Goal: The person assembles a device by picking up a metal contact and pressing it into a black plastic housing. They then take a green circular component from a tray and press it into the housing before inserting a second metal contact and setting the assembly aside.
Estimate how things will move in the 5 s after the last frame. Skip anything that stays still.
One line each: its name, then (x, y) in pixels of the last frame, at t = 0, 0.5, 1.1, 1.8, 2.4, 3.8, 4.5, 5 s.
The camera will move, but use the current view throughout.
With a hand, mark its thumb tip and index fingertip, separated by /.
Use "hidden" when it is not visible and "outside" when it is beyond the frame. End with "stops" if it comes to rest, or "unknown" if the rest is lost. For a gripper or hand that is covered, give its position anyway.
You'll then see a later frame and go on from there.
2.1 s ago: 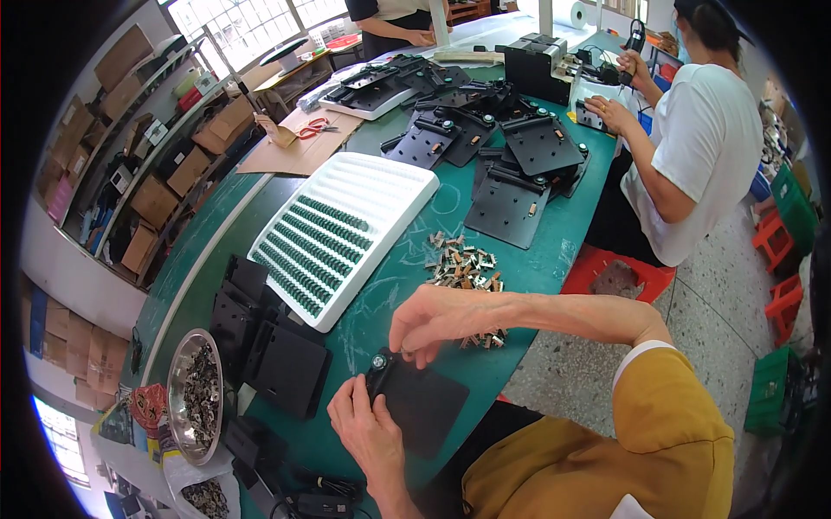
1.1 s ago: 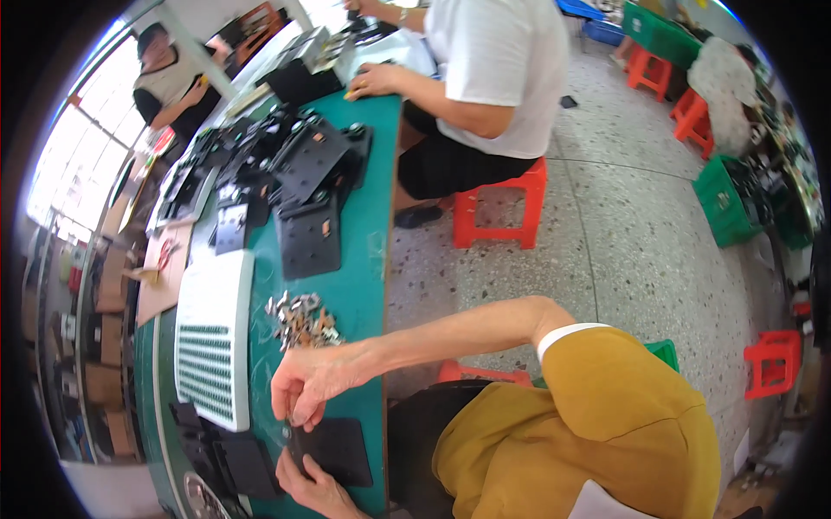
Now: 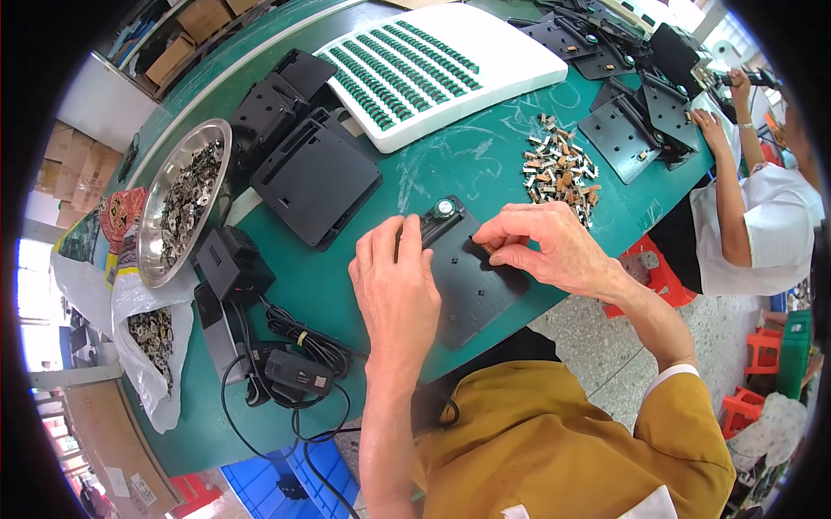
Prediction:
black plastic housing: (465, 272) (466, 272) (467, 273) (472, 272) (470, 272) (562, 167) (657, 64) (603, 26)
small metal contact: (487, 247) (483, 246) (483, 242) (483, 245) (482, 247) (613, 148) (685, 72) (630, 35)
right hand: (498, 259)/(485, 242) (495, 254)/(484, 239) (491, 250)/(483, 235) (492, 248)/(487, 239) (500, 249)/(491, 240) (638, 189)/(621, 161) (689, 86)/(687, 80) (623, 40)/(626, 38)

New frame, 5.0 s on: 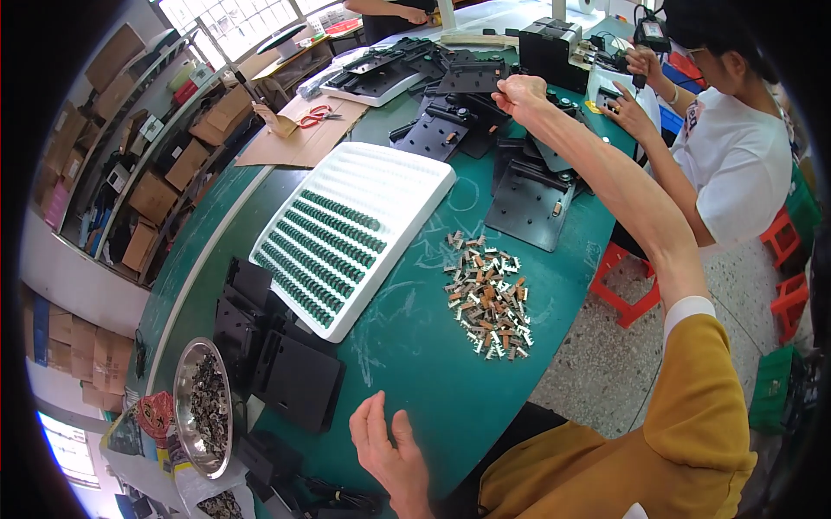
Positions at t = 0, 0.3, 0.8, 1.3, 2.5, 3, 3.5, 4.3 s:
black plastic housing: (473, 78) (470, 84) (465, 92) (450, 95) (392, 121) stops
left hand: (400, 412)/(381, 395) (405, 415)/(384, 396) (405, 416)/(384, 398) (409, 414)/(388, 397) (411, 408)/(392, 396) (416, 406)/(396, 390) (430, 391)/(408, 380) unknown
right hand: (494, 83)/(496, 78) (494, 90)/(503, 84) (491, 98)/(499, 92) (487, 103)/(485, 104) (462, 123)/(460, 116) (427, 365)/(402, 356) (564, 489)/(544, 494) outside

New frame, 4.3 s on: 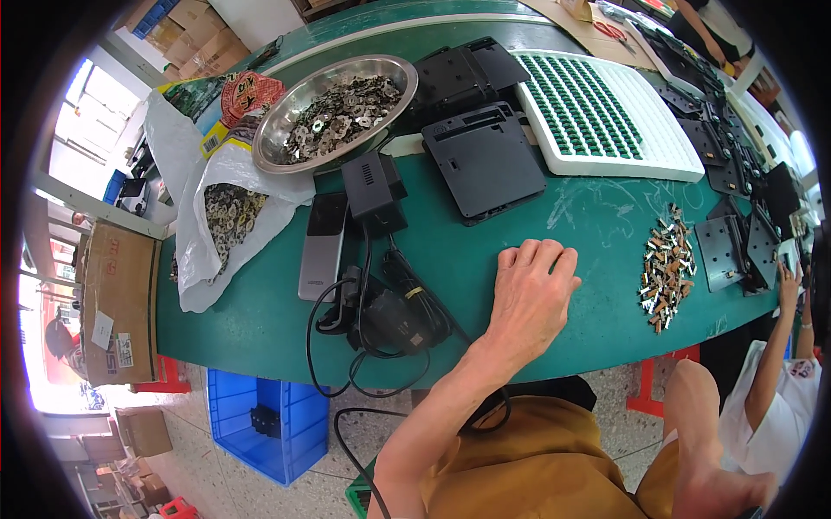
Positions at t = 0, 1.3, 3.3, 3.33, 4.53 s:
black plastic housing: (484, 162) (480, 156) (593, 308) (588, 307) (581, 306)
right hand: (597, 517)/(598, 512) (454, 208)/(483, 159) (551, 376)/(550, 355) (542, 375)/(539, 356) (645, 143)/(644, 141)

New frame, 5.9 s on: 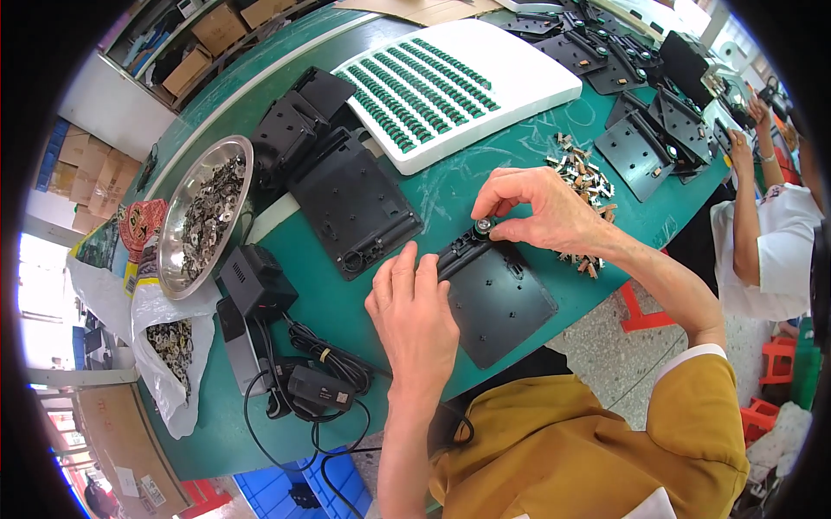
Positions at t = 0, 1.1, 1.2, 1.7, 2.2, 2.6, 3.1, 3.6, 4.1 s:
small metal contact: hidden hidden hidden hidden hidden hidden (544, 236) (542, 229) (531, 250)
right hand: (497, 234)/(482, 217) (494, 240)/(483, 229) (493, 239)/(482, 229) (506, 225)/(485, 213) (501, 232)/(485, 221) (564, 251)/(555, 240) (555, 235)/(551, 231) (551, 234)/(550, 226) (542, 259)/(530, 246)

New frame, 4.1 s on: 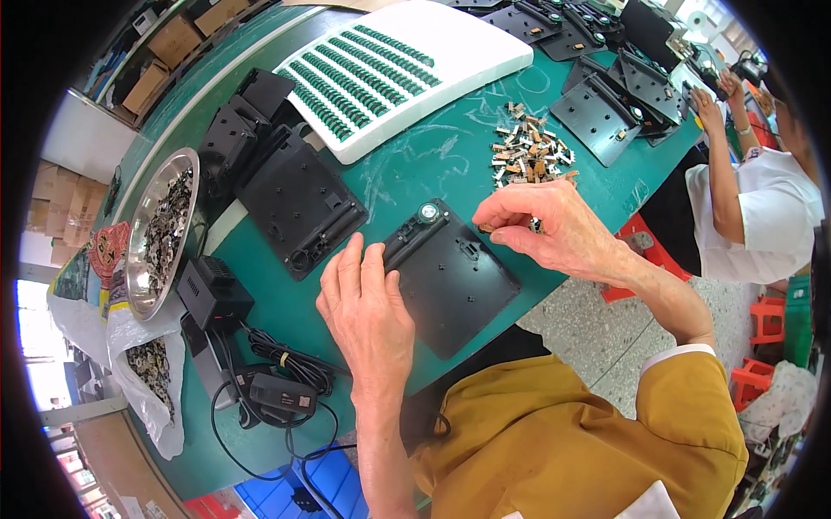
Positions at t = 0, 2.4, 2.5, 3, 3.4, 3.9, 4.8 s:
small metal contact: (486, 228) (469, 252) (469, 251) (471, 249) (472, 247) (474, 245) (480, 257)
left hand: (389, 278)/(372, 247) (390, 277)/(374, 249) (398, 272)/(383, 243) (402, 274)/(384, 244) (403, 274)/(385, 244) (401, 278)/(384, 246) (404, 302)/(388, 270)
right hand: (500, 237)/(484, 224) (477, 261)/(459, 248) (487, 251)/(470, 241) (490, 244)/(478, 235) (492, 246)/(480, 234) (489, 251)/(478, 233) (486, 278)/(475, 245)

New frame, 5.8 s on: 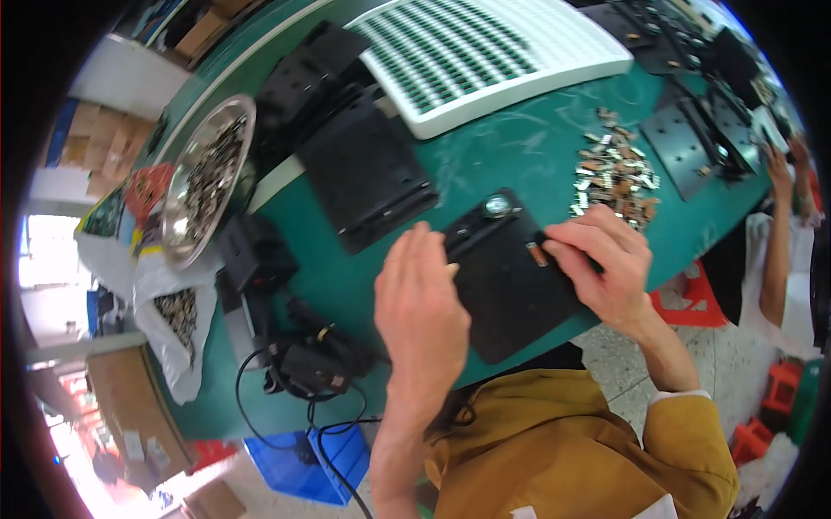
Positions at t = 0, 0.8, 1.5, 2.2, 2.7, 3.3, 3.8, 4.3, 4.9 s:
black plastic housing: (510, 276) (482, 268) (623, 216) (734, 112) (734, 115) hidden hidden hidden hidden
green circular component: (496, 206) (466, 188) (649, 133) (751, 94) (751, 99) hidden hidden hidden hidden
small metal contact: (538, 254) (504, 239) (657, 197) (754, 120) (755, 125) hidden hidden hidden hidden
black plastic housing: (366, 175) (366, 175) (366, 175) (366, 175) (366, 175) (366, 175) (366, 175) (376, 169) (392, 228)
left hand: (448, 268)/(437, 234) (401, 261)/(391, 225) (468, 259)/(420, 207) (466, 256)/(443, 227) (473, 255)/(449, 229) (492, 269)/(476, 227) (508, 268)/(487, 228) (507, 271)/(487, 234) (492, 304)/(394, 223)
right hand: (552, 245)/(558, 232) (541, 273)/(548, 229) (678, 240)/(669, 192) (756, 132)/(756, 127) (758, 137)/(756, 137) (678, 94)/(670, 59) (391, 188)/(376, 164) (437, 212)/(407, 192) (424, 281)/(404, 234)

